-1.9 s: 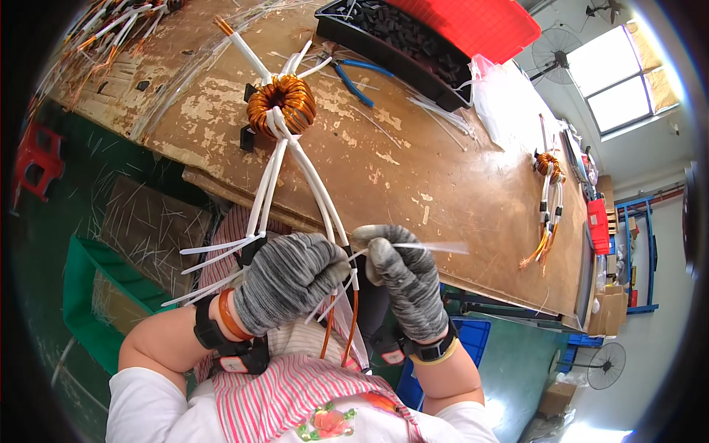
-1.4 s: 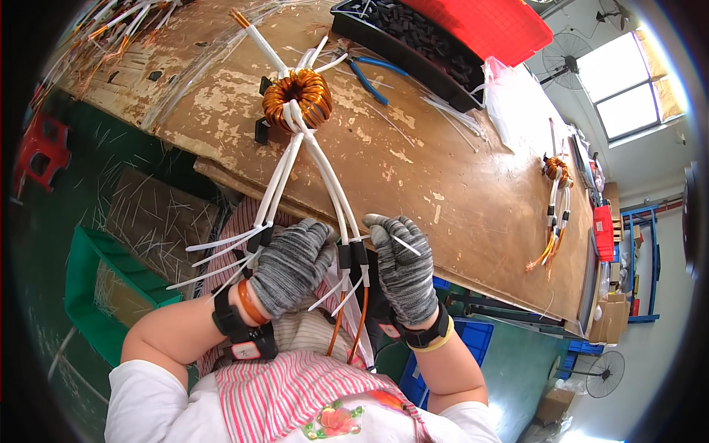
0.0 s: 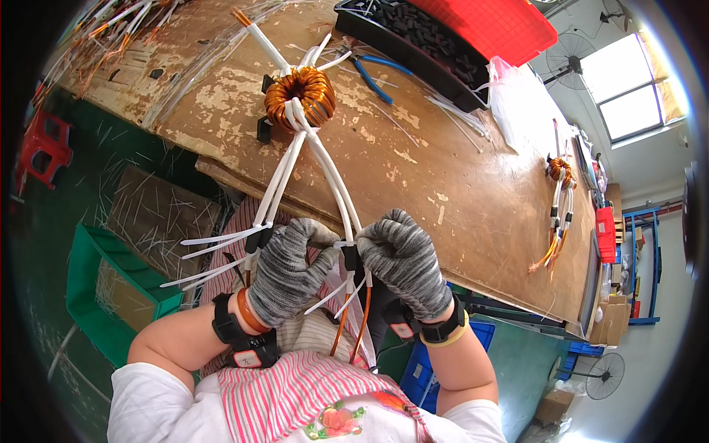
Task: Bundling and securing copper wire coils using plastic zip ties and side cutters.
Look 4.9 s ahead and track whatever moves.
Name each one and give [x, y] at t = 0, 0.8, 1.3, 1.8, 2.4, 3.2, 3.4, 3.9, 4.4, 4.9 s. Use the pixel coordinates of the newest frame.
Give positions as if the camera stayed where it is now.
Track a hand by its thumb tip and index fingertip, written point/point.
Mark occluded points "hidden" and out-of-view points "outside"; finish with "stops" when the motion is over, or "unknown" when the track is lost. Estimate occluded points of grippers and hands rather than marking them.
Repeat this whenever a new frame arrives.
white plastic zip tie: [346, 244] [348, 242] [335, 258] [343, 254] [323, 256] hidden hidden hidden hidden hidden
white plastic zip tie: [462, 131] [462, 131] [462, 131] [462, 131] [462, 131] [462, 143] [445, 154] [451, 144] [457, 173] [395, 234]
left hand: [334, 251]/[327, 238] [340, 251]/[339, 239] [318, 285]/[312, 286] [330, 290]/[329, 291] [312, 390]/[311, 387] [351, 260]/[350, 245] [351, 259]/[352, 243] [351, 253]/[357, 231] [341, 251]/[367, 212] [341, 251]/[345, 221]
right hand: [362, 245]/[364, 242] [359, 245]/[352, 231] [357, 248]/[350, 237] [343, 253]/[345, 239] [467, 144]/[473, 132] [469, 171]/[474, 160] [466, 165]/[469, 157] [465, 161]/[464, 157] [432, 191]/[422, 186] [383, 226]/[371, 218]

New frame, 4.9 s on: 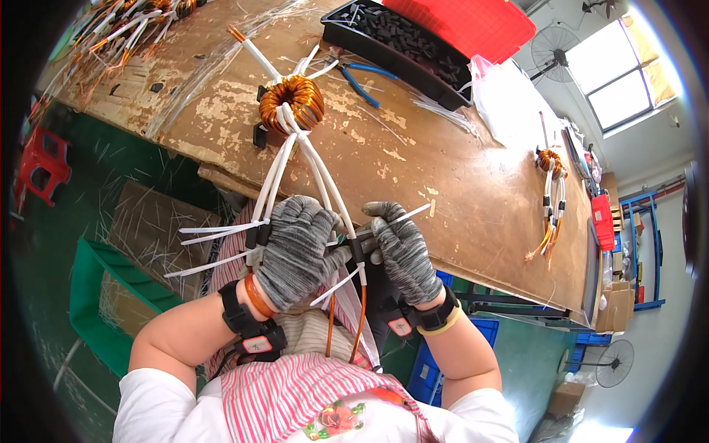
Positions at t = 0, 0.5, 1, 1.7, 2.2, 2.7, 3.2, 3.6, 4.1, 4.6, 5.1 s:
copper wire coil with white sleeved leads: [297, 134] [296, 132] [296, 132] [297, 133] [297, 132] [298, 132] [299, 135] [275, 91] [282, 27] stops
white plastic zip tie: [388, 225] [394, 225] [361, 233] [352, 232] [347, 241] [347, 243] [323, 252] hidden hidden hidden hidden
left hand: [339, 247]/[341, 217] [341, 252]/[341, 233] [343, 251]/[345, 234] [347, 250]/[346, 232] [344, 258]/[340, 244] [333, 246]/[344, 247] [250, 304]/[252, 296] [276, 256]/[288, 250] [271, 112]/[280, 109] [294, 122]/[312, 120] [305, 132]/[312, 125]
right hand: [377, 221]/[366, 214] [376, 232]/[362, 221] [379, 224]/[370, 209] [362, 240]/[363, 233] [364, 236]/[355, 229] [350, 254]/[350, 235] [363, 279]/[357, 272] [331, 250]/[313, 260] [290, 118]/[276, 135] [366, 97]/[375, 74] [364, 111]/[375, 86]

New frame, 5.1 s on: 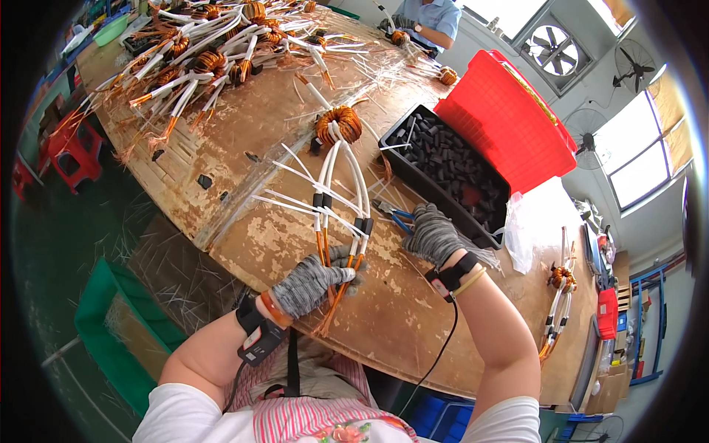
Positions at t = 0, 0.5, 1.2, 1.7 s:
blue-handled side cutters: [401, 217] [413, 236] [408, 223] [409, 218]
right hand: [404, 243]/[418, 215] [427, 252]/[426, 213] [420, 237]/[425, 215] [422, 233]/[419, 196]

